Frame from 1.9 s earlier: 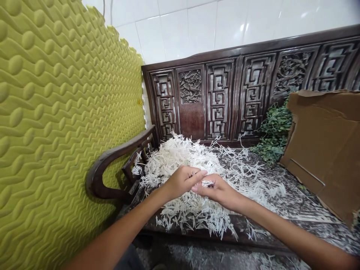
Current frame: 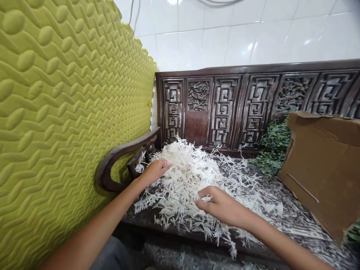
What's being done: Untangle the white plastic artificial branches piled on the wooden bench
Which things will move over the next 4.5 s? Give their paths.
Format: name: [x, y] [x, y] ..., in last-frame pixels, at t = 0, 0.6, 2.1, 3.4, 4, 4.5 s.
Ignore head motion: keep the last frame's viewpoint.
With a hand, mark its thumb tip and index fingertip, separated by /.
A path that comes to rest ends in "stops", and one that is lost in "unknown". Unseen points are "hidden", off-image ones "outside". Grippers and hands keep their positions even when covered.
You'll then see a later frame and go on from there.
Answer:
white plastic branch sprig: hidden hidden [200, 197] [212, 188] [207, 182] [204, 182]
left hand: [173, 165]/[166, 171] [191, 177]/[175, 183] [197, 202]/[194, 205] [206, 196]/[206, 189] [206, 185]/[203, 191] [206, 183]/[200, 181]
right hand: [195, 202]/[204, 212] [198, 199]/[209, 210] [198, 196]/[205, 208] [212, 189]/[206, 189] [210, 188]/[208, 170] [206, 186]/[203, 190]

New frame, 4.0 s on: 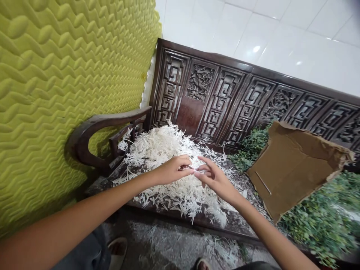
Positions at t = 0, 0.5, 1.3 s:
left hand: [194, 170]/[190, 175] [196, 168]/[189, 166] [198, 159]/[187, 174]
right hand: [198, 173]/[198, 158] [196, 171]/[191, 175] [188, 175]/[189, 181]

